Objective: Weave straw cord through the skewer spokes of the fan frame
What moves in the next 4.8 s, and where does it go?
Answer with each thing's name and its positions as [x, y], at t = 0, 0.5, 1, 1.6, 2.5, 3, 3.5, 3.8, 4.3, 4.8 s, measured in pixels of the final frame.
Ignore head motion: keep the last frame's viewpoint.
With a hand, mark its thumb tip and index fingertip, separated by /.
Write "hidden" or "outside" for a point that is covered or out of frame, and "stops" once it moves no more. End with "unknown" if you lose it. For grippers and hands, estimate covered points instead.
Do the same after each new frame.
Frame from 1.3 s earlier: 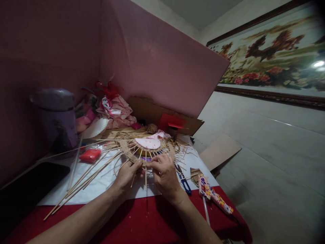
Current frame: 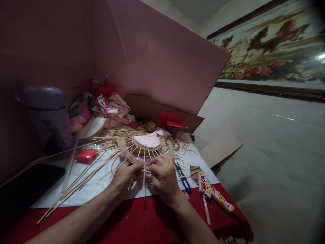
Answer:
round woven fan frame with skewer spokes and pink center: [146, 145] [146, 145] [146, 145] [146, 145] [145, 145] [145, 146] [149, 144] [146, 145] [150, 144] [153, 145]
left hand: [145, 162]/[144, 159] [146, 164]/[144, 161] [144, 161]/[143, 160] [145, 161]/[144, 161] [144, 161]/[144, 159] [144, 161]/[143, 159] [145, 161]/[147, 160] [148, 163]/[150, 164] unknown
right hand: [152, 170]/[145, 171] [152, 168]/[143, 166] [154, 165]/[147, 164] [153, 167]/[144, 165] [152, 172]/[142, 172] [160, 164]/[160, 166] [168, 185]/[158, 192] [167, 180]/[156, 175] [162, 160]/[160, 159] [166, 163]/[164, 162]

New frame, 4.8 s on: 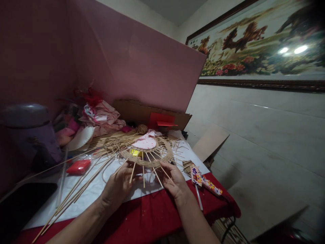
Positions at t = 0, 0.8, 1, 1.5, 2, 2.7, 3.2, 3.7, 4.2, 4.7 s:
right hand: [159, 163]/[157, 162] [170, 179]/[167, 175] [156, 177]/[150, 174] [149, 174]/[143, 174] [158, 175]/[151, 174] stops

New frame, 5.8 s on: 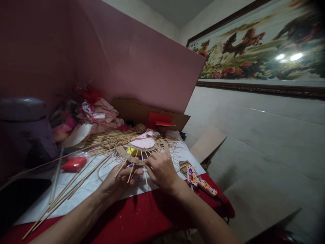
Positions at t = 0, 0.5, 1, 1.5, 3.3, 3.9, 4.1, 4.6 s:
floral patterned hot glue gun: [197, 180] [197, 180] [197, 180] [197, 180] [165, 160] [156, 155] stops
left hand: [139, 169]/[141, 160] [141, 169]/[138, 164] [142, 168]/[140, 164] [141, 166]/[141, 165] [140, 163]/[136, 172] [139, 162]/[136, 172] [139, 161]/[136, 170] [138, 162]/[135, 174]
right hand: [146, 165]/[147, 166] [145, 167]/[145, 167] [144, 167]/[145, 167] [150, 164]/[149, 164] [167, 168]/[172, 178] [154, 162]/[167, 167] stops

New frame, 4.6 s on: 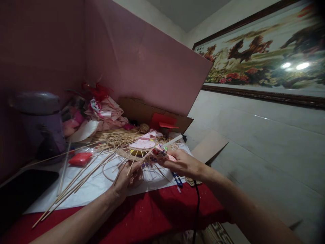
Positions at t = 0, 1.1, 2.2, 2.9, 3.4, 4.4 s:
floral patterned hot glue gun: [161, 154] [161, 153] [210, 152] [200, 179] [190, 165] [190, 165]
right hand: [160, 162]/[172, 167] [167, 167]/[158, 166] [209, 159]/[207, 169] [204, 184]/[199, 176] [194, 165]/[189, 162] [151, 164]/[147, 164]

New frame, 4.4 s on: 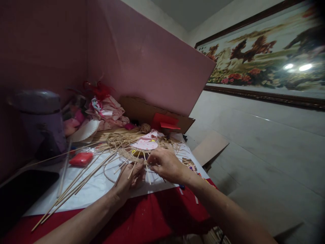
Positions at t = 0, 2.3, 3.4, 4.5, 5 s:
right hand: [153, 165]/[150, 165] [147, 157]/[143, 159] [144, 157]/[142, 159] stops

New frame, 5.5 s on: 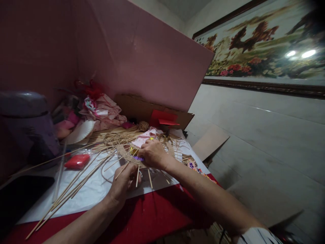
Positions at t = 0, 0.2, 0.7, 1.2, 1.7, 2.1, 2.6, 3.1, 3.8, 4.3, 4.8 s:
left hand: [139, 163]/[139, 175] [138, 160]/[139, 171] [140, 162]/[139, 178] [138, 160]/[139, 177] [138, 165]/[138, 180] [139, 163]/[140, 176] [138, 165]/[138, 179] [137, 167]/[138, 178] [136, 162]/[138, 176] [142, 170]/[144, 172] [119, 151]/[124, 151]

